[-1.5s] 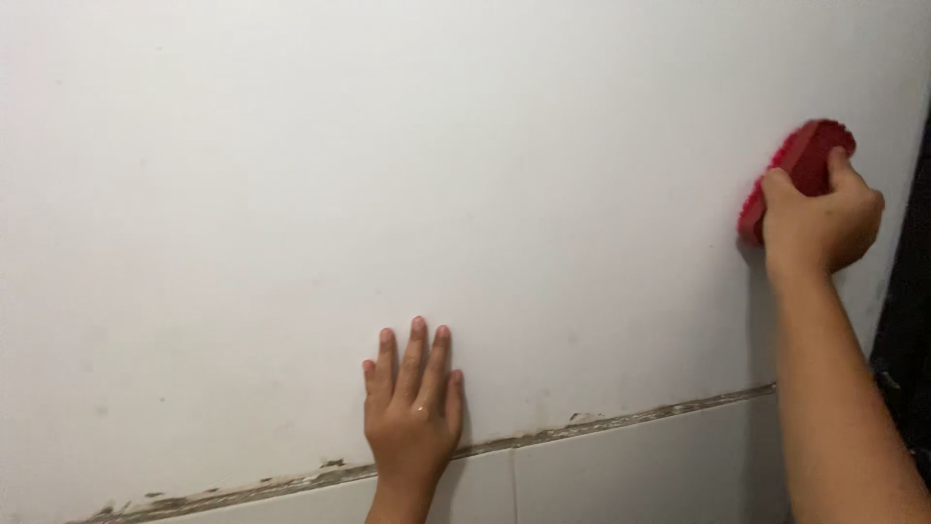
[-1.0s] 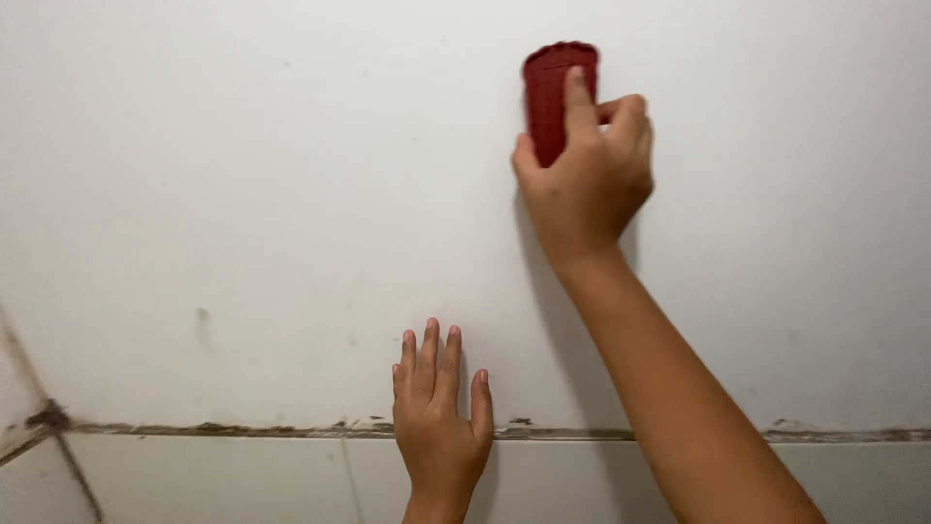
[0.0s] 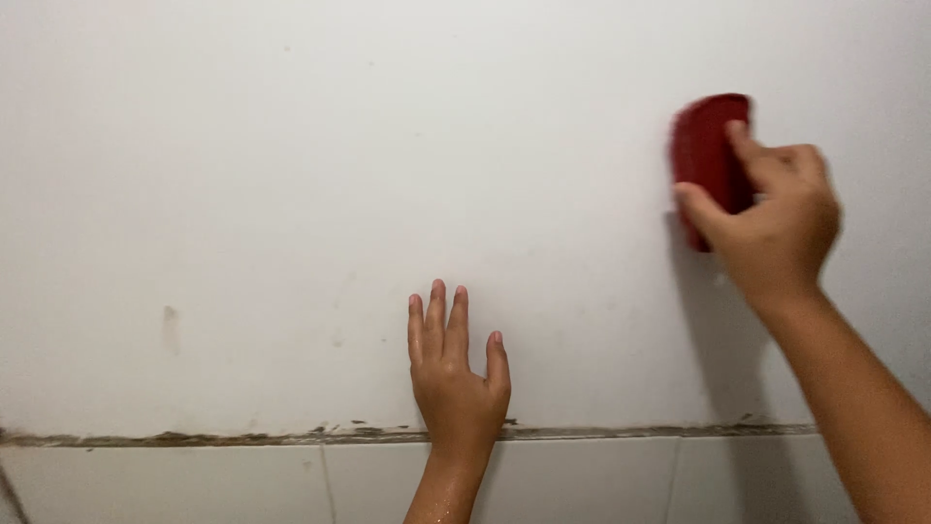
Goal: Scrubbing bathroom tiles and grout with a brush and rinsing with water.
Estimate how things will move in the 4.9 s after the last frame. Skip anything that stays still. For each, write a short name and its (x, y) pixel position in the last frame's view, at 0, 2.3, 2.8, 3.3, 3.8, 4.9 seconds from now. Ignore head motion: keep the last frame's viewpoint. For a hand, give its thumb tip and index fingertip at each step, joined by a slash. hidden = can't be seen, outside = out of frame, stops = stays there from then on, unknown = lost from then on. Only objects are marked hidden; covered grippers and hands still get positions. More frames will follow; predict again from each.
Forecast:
red scrub brush: (711, 167) (901, 472) (793, 523) outside outside (804, 518)
left hand: (489, 335)/(459, 290) (617, 509)/(589, 464) (683, 481)/(659, 434) (670, 474)/(652, 436) (682, 472)/(670, 436) outside/(570, 488)
right hand: (690, 197)/(749, 140) (868, 477)/outside outside/(819, 518) outside outside outside/(827, 514)

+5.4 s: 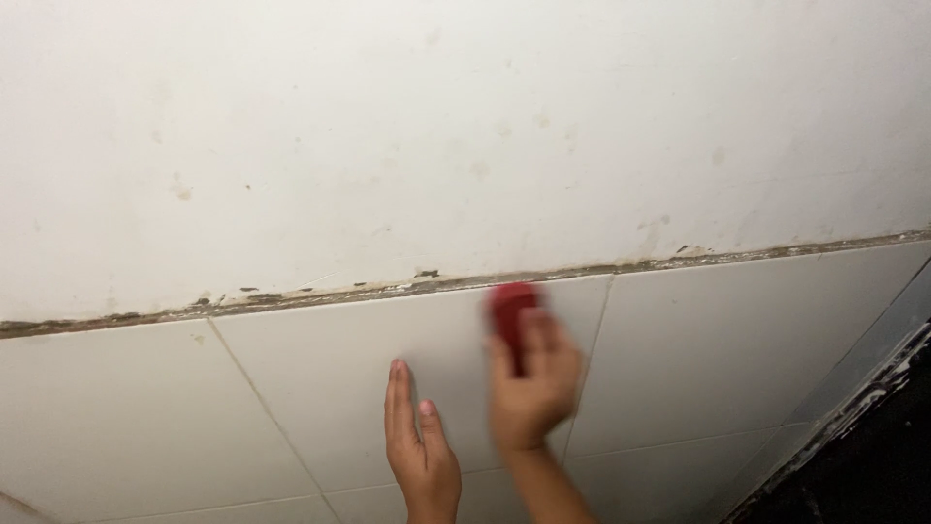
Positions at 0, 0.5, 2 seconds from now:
red scrub brush: (514, 323) (719, 314) (448, 439)
left hand: (426, 399)/(405, 362) (365, 428)/(348, 396) (362, 456)/(356, 427)
right hand: (486, 342)/(528, 309) (680, 317)/(739, 302) (453, 460)/(428, 451)

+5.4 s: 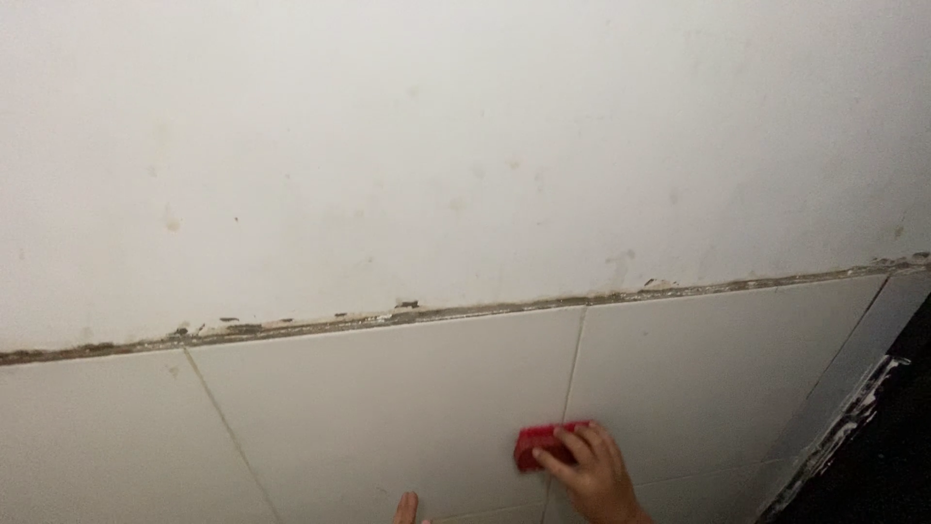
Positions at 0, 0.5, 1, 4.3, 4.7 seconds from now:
red scrub brush: (553, 445) (537, 434) (374, 371) outside outside
right hand: (556, 469)/(538, 454) (540, 455)/(520, 442) (382, 387)/(356, 370) outside outside

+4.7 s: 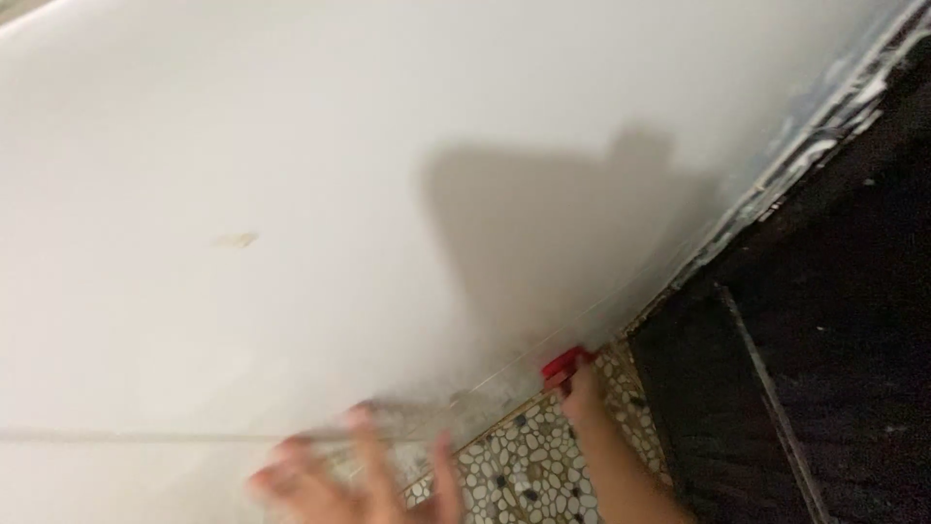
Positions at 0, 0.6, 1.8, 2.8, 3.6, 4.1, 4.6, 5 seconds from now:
red scrub brush: (566, 368) (625, 322) (525, 395) (495, 423) (534, 400) (406, 473) (512, 404) (384, 481)
left hand: (444, 437)/(373, 410) (472, 420)/(460, 374) outside (462, 502)/(462, 502) (511, 418)/(519, 415) (380, 499)/(388, 494) (483, 417)/(490, 414) (356, 498)/(363, 491)
right hand: (580, 354)/(565, 362) (640, 312)/(625, 307) (530, 380)/(521, 381) (500, 414)/(488, 414) (531, 402)/(536, 385) (399, 481)/(403, 466) (509, 406)/(511, 394) (386, 479)/(389, 468)

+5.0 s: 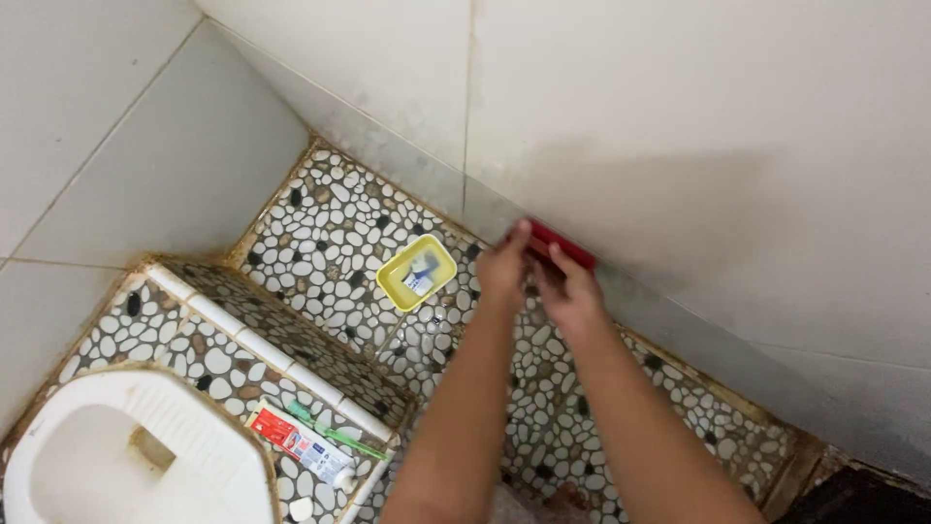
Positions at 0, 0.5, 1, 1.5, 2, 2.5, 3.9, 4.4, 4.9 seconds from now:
red scrub brush: (554, 249) (756, 358) (556, 226) (823, 387) (487, 179) (895, 419) (907, 401) (522, 172) (914, 371)
left hand: (527, 226)/(527, 228) (730, 330)/(711, 322) (527, 205)/(526, 210) (784, 352)/(764, 351) (442, 144)/(457, 169) (840, 383)/(811, 379) (873, 380)/(827, 364) (465, 138)/(471, 156) (882, 343)/(825, 324)
right hand: (558, 251)/(559, 245) (769, 362)/(753, 353) (571, 238)/(567, 230) (833, 391)/(816, 378) (501, 182)/(510, 182) (910, 419)/(894, 405) outside/(910, 398) (557, 184)/(538, 190) outside/(886, 369)

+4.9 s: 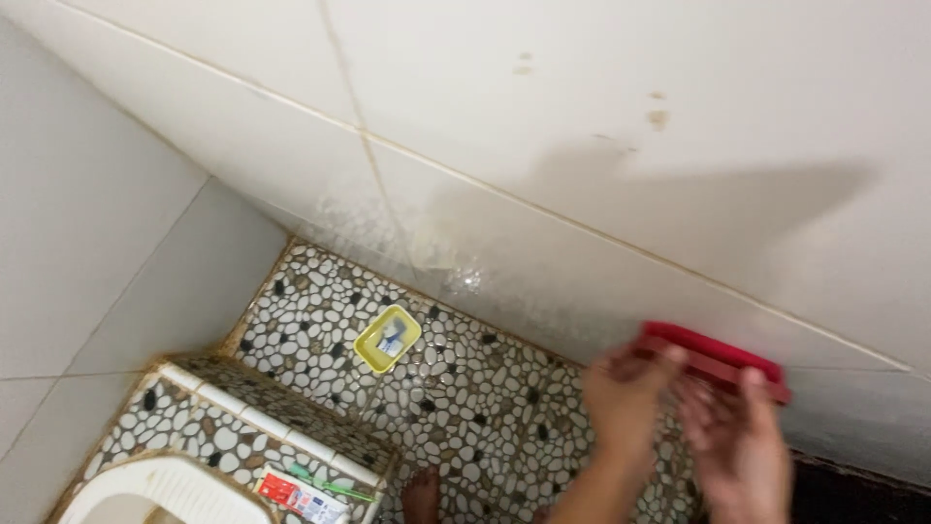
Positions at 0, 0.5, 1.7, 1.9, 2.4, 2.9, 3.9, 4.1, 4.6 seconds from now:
red scrub brush: (711, 361) (611, 315) (768, 375) (606, 282) (697, 287) outside outside outside hidden
left hand: (672, 347)/(653, 339) (568, 304)/(555, 295) (740, 359)/(692, 339) (549, 253)/(524, 243) (658, 260)/(617, 254) outside/(835, 341) outside/(863, 306) outside unknown
right hand: (751, 372)/(717, 362) (647, 328)/(616, 322) (825, 387)/(750, 367) (652, 295)/(598, 293) (769, 300)/(682, 297) outside/(858, 370) outside/(908, 353) outside unknown

